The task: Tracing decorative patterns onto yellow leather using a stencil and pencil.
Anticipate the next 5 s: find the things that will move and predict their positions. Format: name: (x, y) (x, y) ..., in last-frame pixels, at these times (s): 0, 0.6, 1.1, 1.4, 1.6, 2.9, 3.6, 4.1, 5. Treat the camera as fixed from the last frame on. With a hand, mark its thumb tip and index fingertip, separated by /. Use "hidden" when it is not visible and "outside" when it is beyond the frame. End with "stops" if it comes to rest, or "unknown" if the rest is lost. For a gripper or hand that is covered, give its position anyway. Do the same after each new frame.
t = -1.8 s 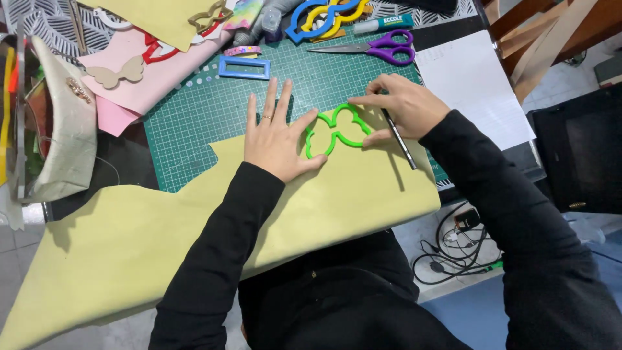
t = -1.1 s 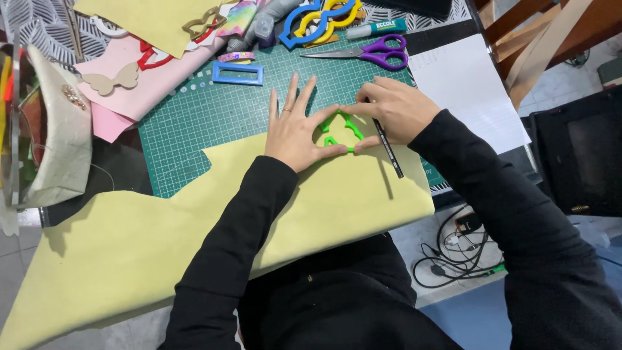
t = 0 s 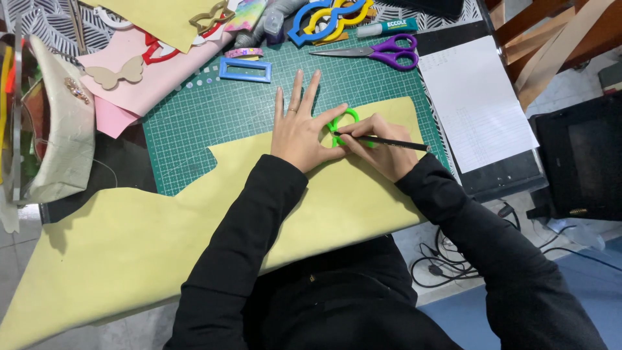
black pencil: (382, 140) (395, 123) (395, 97) (393, 97) (391, 93) (356, 96) (353, 93) (365, 110) (377, 122)
right hand: (346, 136)/(357, 132) (354, 125)/(370, 124) (354, 113)/(369, 108) (354, 112)/(368, 108) (351, 111)/(366, 106) (349, 110)/(355, 104) (349, 113)/(353, 104) (353, 119)/(362, 111) (365, 128)/(371, 122)

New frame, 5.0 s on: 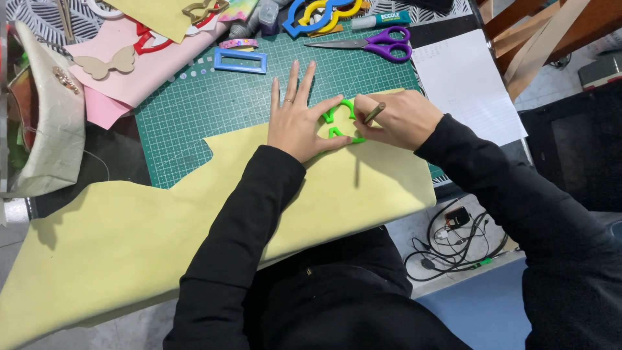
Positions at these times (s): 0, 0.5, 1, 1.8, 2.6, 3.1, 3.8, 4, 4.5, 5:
green butterfly stencil: (331, 125) (331, 125) (331, 125) (331, 127) (331, 125) (333, 128) (303, 180) (303, 180) (271, 151) (278, 148)
black pencil: (374, 114) (372, 116) (364, 98) (363, 88) (419, 173) (404, 175) (403, 174) (403, 174) (405, 171) (369, 162)
left hand: (348, 141)/(341, 97) (350, 141)/(341, 96) (346, 141)/(341, 96) (346, 143)/(341, 98) (354, 144)/(338, 88) (327, 159)/(307, 109) (274, 203)/(276, 182) (307, 216)/(279, 149) (271, 179)/(229, 124) (281, 173)/(238, 122)
right hand: (361, 120)/(368, 114) (364, 125)/(373, 119) (353, 127)/(359, 116) (341, 116)/(349, 106) (401, 137)/(388, 126) (387, 154)/(383, 143) (385, 152)/(381, 145) (385, 152)/(380, 145) (385, 152)/(380, 145) (342, 160)/(341, 126)

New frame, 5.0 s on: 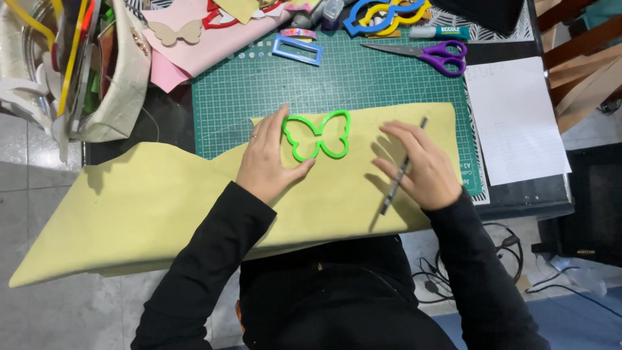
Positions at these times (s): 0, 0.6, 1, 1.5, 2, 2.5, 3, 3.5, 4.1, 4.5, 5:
black pencil: (402, 167) (371, 142) (373, 141) (371, 142) (373, 140) (372, 138) (400, 117) (375, 130) (366, 136) (375, 131) (342, 113)
right hand: (376, 160)/(382, 128) (344, 156)/(353, 89) (346, 155)/(354, 89) (345, 154)/(352, 91) (346, 155)/(352, 93) (347, 155)/(351, 104) (379, 97)/(356, 99) (336, 126)/(353, 125) (332, 127)/(346, 129) (339, 123)/(353, 126) (307, 114)/(323, 112)

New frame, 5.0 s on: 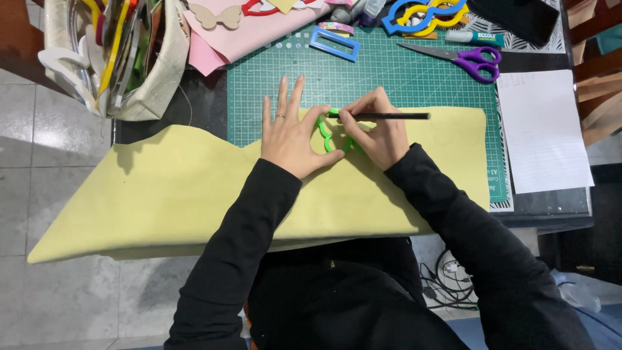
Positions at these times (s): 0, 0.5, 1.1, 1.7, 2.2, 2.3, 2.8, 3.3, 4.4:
black pencil: (378, 116) (369, 125) (381, 110) (382, 110) (383, 110) (383, 111) (388, 108) (389, 109) (345, 85)
right hand: (342, 114)/(359, 113) (337, 116)/(351, 116) (343, 112)/(359, 111) (346, 113)/(361, 111) (346, 114)/(361, 112) (345, 115)/(361, 113) (352, 116)/(365, 114) (351, 118)/(366, 114) (342, 118)/(343, 106)

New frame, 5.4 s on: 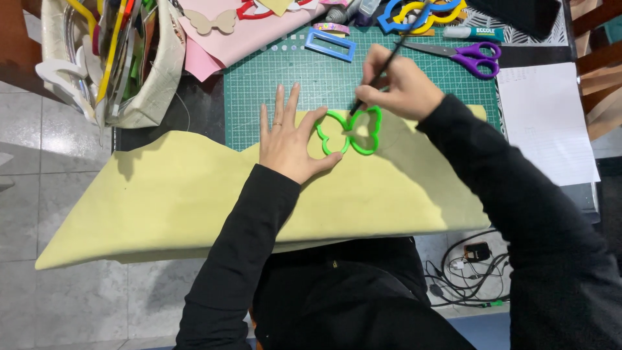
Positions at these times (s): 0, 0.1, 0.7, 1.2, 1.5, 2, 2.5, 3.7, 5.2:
black pencil: (382, 68) (401, 70) (398, 96) (410, 90) (373, 134) (359, 141) (357, 173) (387, 135) (405, 99)
left hand: (338, 159)/(323, 111) (339, 159)/(322, 111) (342, 157)/(324, 110) (343, 157)/(324, 110) (339, 157)/(324, 112) (334, 158)/(325, 113) (338, 155)/(323, 111) (351, 144)/(335, 102) (360, 149)/(358, 110)
right hand: (361, 94)/(369, 84) (367, 98)/(378, 88) (365, 115)/(377, 108) (375, 105)/(387, 99) (342, 127)/(348, 125) (334, 132)/(338, 131) (347, 146)/(353, 157) (357, 152)/(365, 107) (363, 118)/(374, 112)

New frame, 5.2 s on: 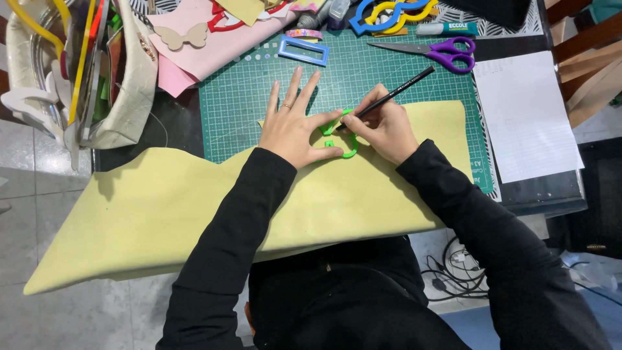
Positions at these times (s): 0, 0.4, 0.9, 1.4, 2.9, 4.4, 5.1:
black pencil: (386, 98) (388, 102) (372, 128) (356, 106) (356, 113) (351, 98) (391, 117)
right hand: (346, 119)/(357, 112) (347, 118)/(357, 112) (358, 112)/(362, 121) (352, 113)/(358, 108) (349, 120)/(357, 115) (345, 127)/(348, 115) (352, 126)/(367, 123)

